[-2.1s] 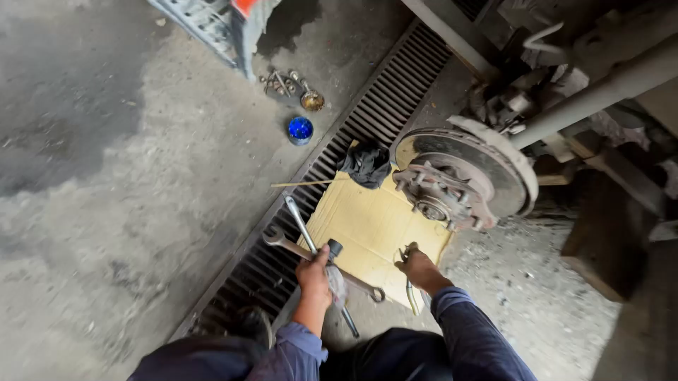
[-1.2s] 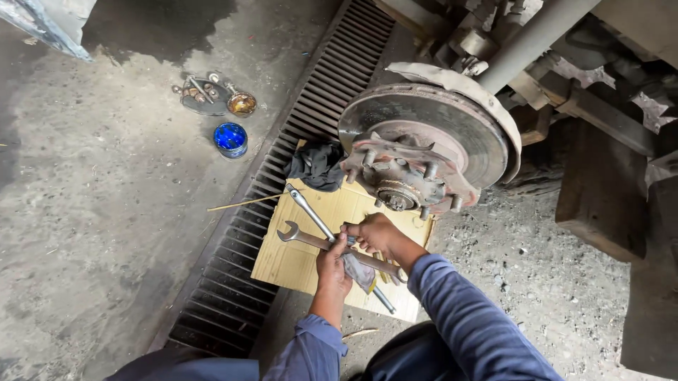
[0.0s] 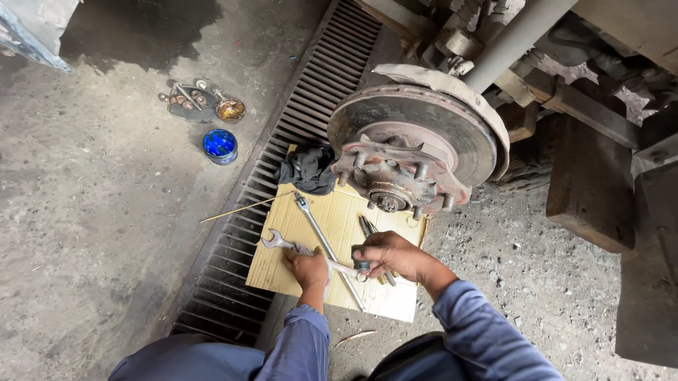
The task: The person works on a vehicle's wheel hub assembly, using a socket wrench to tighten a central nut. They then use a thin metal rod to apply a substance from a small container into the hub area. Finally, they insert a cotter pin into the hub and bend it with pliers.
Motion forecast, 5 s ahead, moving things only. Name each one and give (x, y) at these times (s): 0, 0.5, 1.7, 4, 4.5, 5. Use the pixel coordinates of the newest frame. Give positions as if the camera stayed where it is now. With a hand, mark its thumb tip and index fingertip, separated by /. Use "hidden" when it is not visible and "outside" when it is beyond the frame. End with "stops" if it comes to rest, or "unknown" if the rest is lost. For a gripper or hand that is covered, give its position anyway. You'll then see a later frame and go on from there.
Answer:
long chrome socket wrench handle: (331, 253) (331, 253) (331, 253) (459, 335) (452, 314) (466, 289)
black socket: (361, 262) (379, 222) (380, 209) (390, 201) (390, 201) (384, 203)
pinkish rag with yellow edge: (324, 267) (317, 269) (311, 276) (314, 246) stops
left hand: (317, 247)/(287, 248) (300, 254)/(283, 248) (309, 261)/(289, 250) (392, 241)/(397, 241) (353, 229)/(370, 227) (361, 209)/(371, 204)
right hand: (352, 256)/(358, 256) (387, 213)/(374, 225) (421, 209)/(374, 220) unknown

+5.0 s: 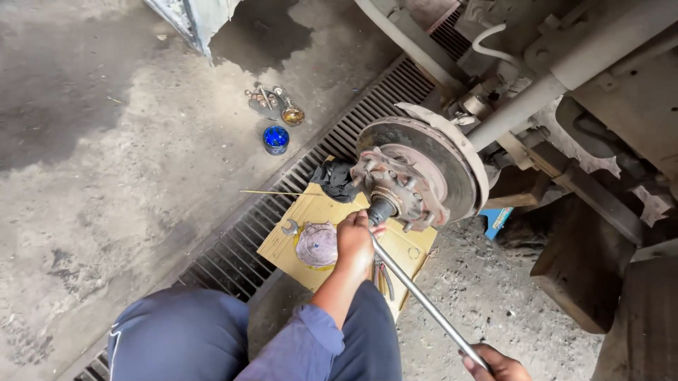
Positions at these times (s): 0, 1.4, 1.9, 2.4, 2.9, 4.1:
long chrome socket wrench handle: (427, 305) (424, 282) (380, 265) (417, 291) (461, 287) (396, 277)
black socket: (379, 212) (381, 209) (380, 209) (368, 217) (380, 209) (361, 216)
left hand: (362, 214)/(372, 214) (355, 189)/(361, 194) (391, 215)/(374, 197) (368, 211)/(370, 225) (375, 198)/(377, 215) (368, 211)/(362, 216)

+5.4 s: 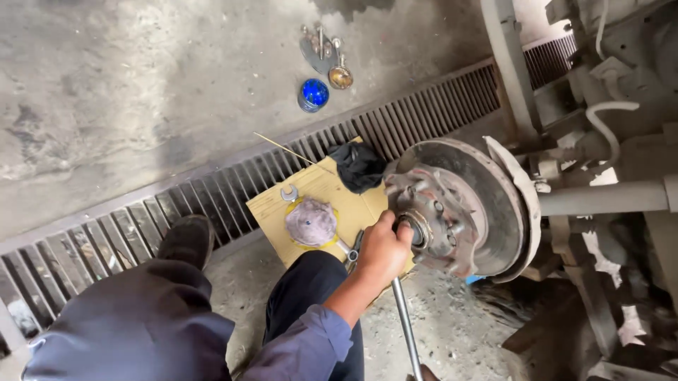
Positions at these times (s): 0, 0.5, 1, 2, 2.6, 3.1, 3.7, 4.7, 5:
long chrome socket wrench handle: (405, 317) (406, 320) (382, 299) (394, 308) (386, 323) (362, 291) (366, 278) stops
black socket: (406, 229) (410, 228) (400, 227) (406, 233) (394, 240) (383, 246) (402, 254) stops
left hand: (405, 225)/(397, 228) (406, 225)/(400, 227) (396, 229)/(389, 227) (402, 228)/(394, 226) (389, 232)/(379, 229) (350, 208)/(341, 196) (415, 184)/(407, 174) (408, 180)/(399, 192) (413, 184)/(401, 193)

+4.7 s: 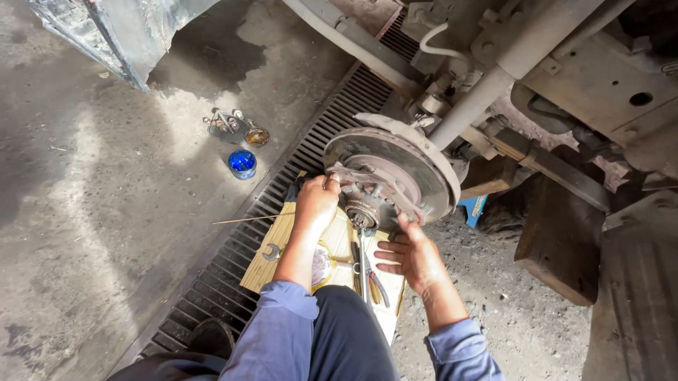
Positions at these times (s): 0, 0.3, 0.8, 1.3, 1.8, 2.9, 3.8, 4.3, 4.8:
long chrome socket wrench handle: (363, 271) (363, 271) (364, 276) (383, 279) (382, 285) (403, 288) (416, 293) (445, 285) (435, 262)
black socket: (369, 232) (369, 232) (372, 233) (374, 233) (358, 222) (362, 216) stops
left hand: (335, 175)/(338, 188) (338, 175)/(338, 188) (308, 190)/(316, 212) (341, 227)/(326, 234) (354, 229)/(348, 235) (360, 209)/(360, 225) (359, 208)/(361, 218) (353, 209)/(369, 217) (356, 218)/(360, 219)
right hand: (401, 217)/(392, 239) (402, 211)/(391, 234) (363, 316)/(369, 312) (392, 312)/(391, 322) (398, 324)/(408, 333) unknown

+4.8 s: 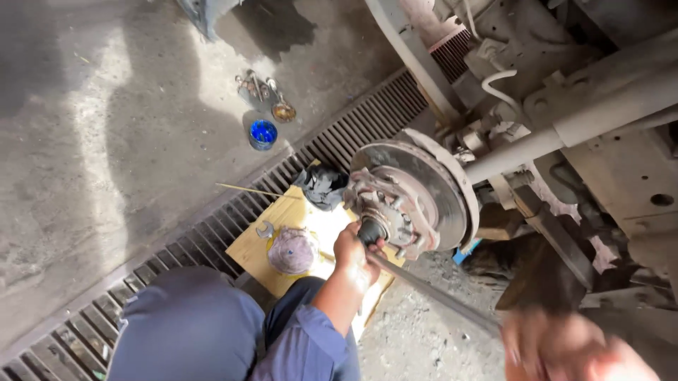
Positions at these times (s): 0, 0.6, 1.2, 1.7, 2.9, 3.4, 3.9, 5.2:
long chrome socket wrench handle: (443, 297) (323, 156) (446, 302) (398, 303) (299, 269) (328, 265) (353, 292) (358, 306)
black socket: (370, 231) (368, 229) (366, 232) (333, 223) (273, 180) (292, 186) (317, 217) (310, 251)
left hand: (362, 226)/(366, 228) (353, 223)/(369, 227) (363, 226)/(358, 229) (326, 219)/(327, 220) (299, 187)/(262, 167) (312, 190)/(277, 175) (322, 221)/(308, 209) (313, 242)/(303, 246)
right hand: (599, 376)/(596, 354) (260, 69)/(250, 45) outside outside (400, 222)/(397, 228) (365, 295)/(358, 297) (377, 336)/(380, 336) (399, 342)/(404, 333)

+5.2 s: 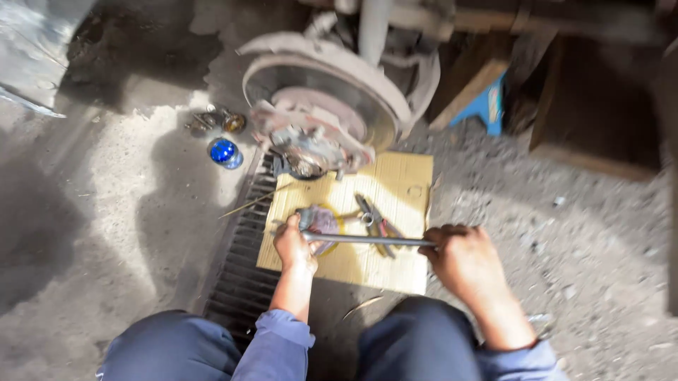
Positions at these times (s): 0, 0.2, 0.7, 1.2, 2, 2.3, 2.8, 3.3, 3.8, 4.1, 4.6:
long chrome socket wrench handle: (371, 240) (381, 254) (389, 268) (385, 217) (382, 212) (379, 216) (369, 241) (384, 212) (377, 217) (373, 220) (365, 231)
black socket: (305, 219) (318, 226) (324, 223) (298, 173) (297, 166) (300, 170) (285, 189) (297, 170) (296, 166) (297, 171) (284, 175)
left hand: (299, 210)/(298, 219) (311, 219)/(314, 217) (319, 219)/(324, 217) (286, 177)/(287, 173) (290, 168)/(288, 170) (295, 167)/(290, 172) (276, 186)/(274, 187) (285, 164)/(283, 175) (288, 162)/(284, 167) (291, 168)/(286, 170) (274, 172)/(271, 179)
right hand: (423, 251)/(425, 240) (432, 271)/(438, 261) (435, 293)/(441, 284) (456, 242)/(470, 233) (428, 233)/(451, 234) (429, 240)/(445, 239) (422, 254)/(443, 269) (442, 232)/(462, 229) (424, 238)/(444, 243) (416, 242)/(432, 245) (426, 251)/(445, 260)

